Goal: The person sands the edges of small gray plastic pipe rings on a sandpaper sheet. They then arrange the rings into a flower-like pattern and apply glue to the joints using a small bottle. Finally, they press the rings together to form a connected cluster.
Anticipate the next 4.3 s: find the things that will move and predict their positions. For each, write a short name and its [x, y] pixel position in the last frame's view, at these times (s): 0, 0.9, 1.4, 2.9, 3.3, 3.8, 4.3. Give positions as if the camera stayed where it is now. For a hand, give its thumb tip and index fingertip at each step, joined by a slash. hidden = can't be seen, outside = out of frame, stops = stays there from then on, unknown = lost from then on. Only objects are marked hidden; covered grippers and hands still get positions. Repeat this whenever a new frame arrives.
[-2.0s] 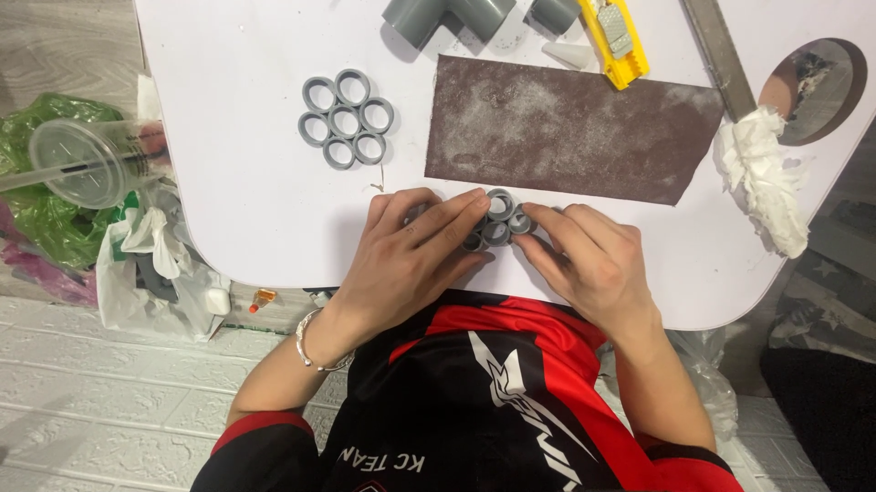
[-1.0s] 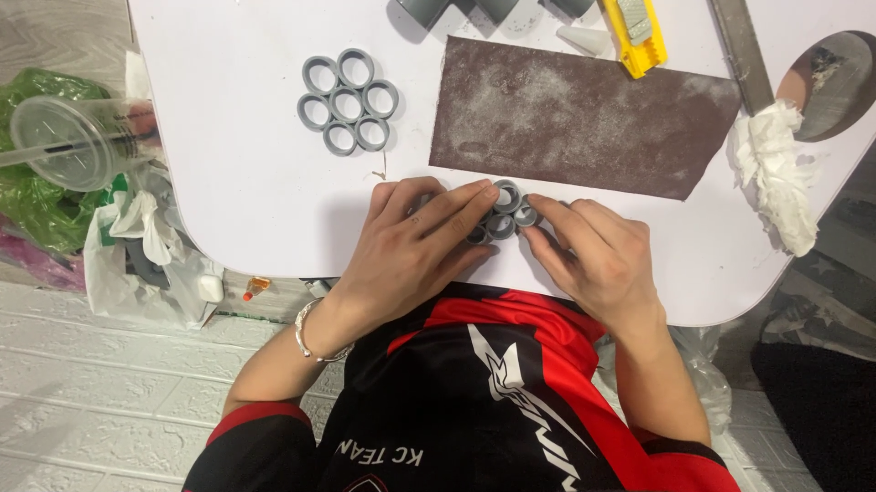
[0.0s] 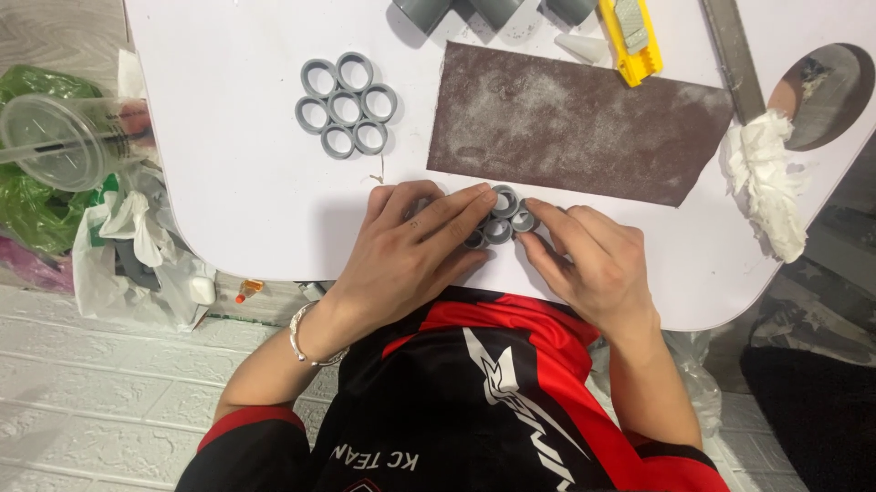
left hand: [485, 249]/[497, 196] [485, 250]/[500, 195] [488, 244]/[505, 195] [509, 234]/[525, 189] [511, 235]/[525, 187] stops
right hand: [527, 228]/[527, 205] [529, 230]/[526, 208] [525, 227]/[526, 210] [523, 230]/[524, 218] [520, 229]/[522, 219] [522, 229]/[521, 218] [532, 234]/[529, 222]

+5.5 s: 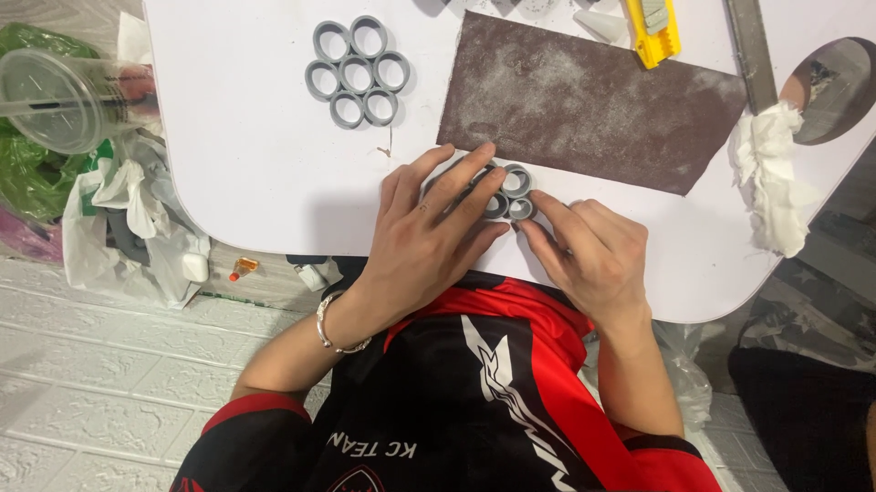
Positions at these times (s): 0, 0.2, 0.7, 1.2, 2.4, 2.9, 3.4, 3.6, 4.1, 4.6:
small white glue bottle: hidden hidden hidden hidden hidden hidden hidden outside [669, 210] [656, 216]
left hand: [509, 219]/[500, 174] [514, 222]/[503, 171] [509, 211]/[504, 170] [533, 225]/[512, 162] [503, 254]/[462, 173] [374, 206]/[372, 184] [408, 215]/[404, 184] [496, 237]/[470, 184] [539, 220]/[515, 161] [533, 211]/[508, 159]
right hand: [525, 211]/[537, 196] [526, 210]/[535, 196] [521, 203]/[533, 197] [550, 214]/[565, 198] outside unknown

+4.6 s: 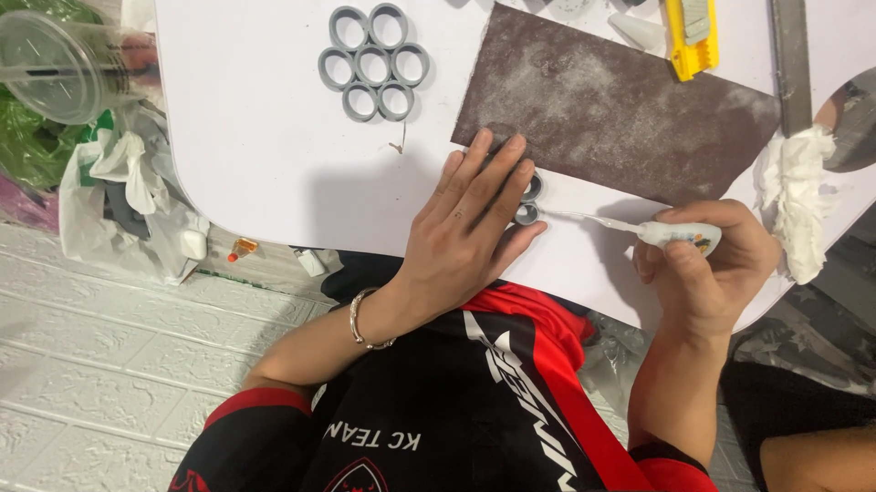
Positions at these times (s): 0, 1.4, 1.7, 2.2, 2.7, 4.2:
small white glue bottle: [676, 236] [695, 235] [691, 233] [677, 234] stops
right hand: [672, 239]/[669, 221] [688, 242]/[680, 220] [682, 236]/[673, 217] [679, 234]/[659, 215] [692, 233]/[667, 215] [690, 238]/[667, 218]

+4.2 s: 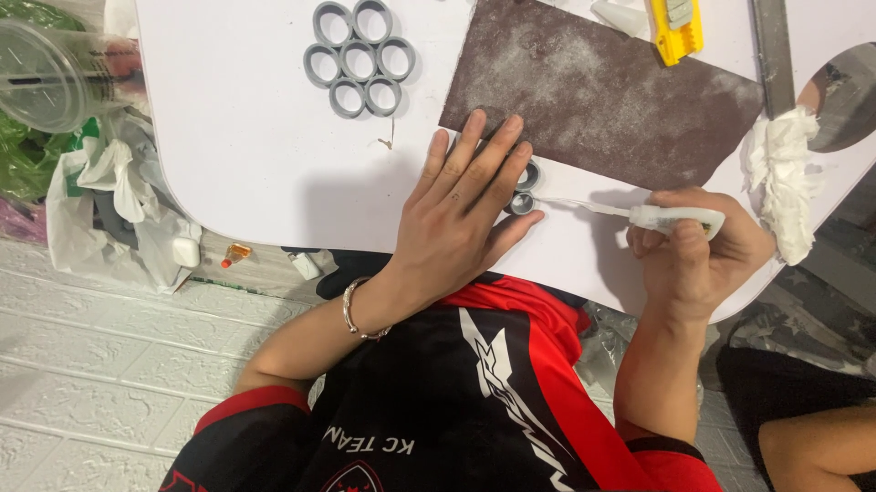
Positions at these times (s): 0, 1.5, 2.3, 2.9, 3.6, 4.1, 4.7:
small white glue bottle: [676, 219] [669, 217] [666, 216] [679, 219] [665, 222] [649, 240] [637, 243]
right hand: [683, 219]/[660, 201] [675, 217]/[655, 199] [670, 217]/[651, 196] [684, 218]/[661, 201] [671, 218]/[651, 200] [659, 244]/[641, 215] [642, 243]/[627, 217]

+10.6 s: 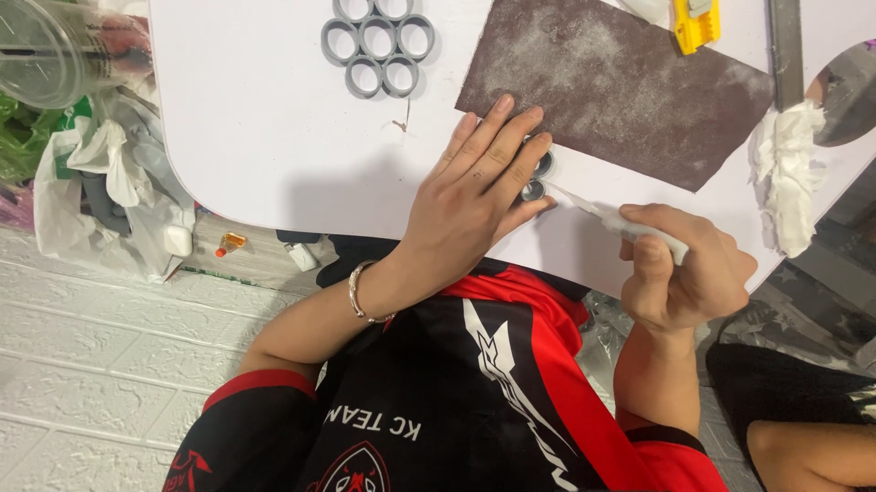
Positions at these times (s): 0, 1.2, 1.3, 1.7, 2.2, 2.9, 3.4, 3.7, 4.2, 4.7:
small white glue bottle: [646, 234] [625, 243] [624, 241] [627, 242] [628, 244] [622, 242] [626, 242] [627, 246] [619, 247] [615, 246]
right hand: [657, 234]/[633, 210] [625, 241]/[611, 217] [624, 242]/[611, 216] [626, 243]/[612, 217] [626, 242]/[616, 219] [621, 243]/[614, 218] [626, 243]/[616, 219] [625, 248]/[614, 221] [619, 249]/[610, 222] [618, 248]/[607, 224]

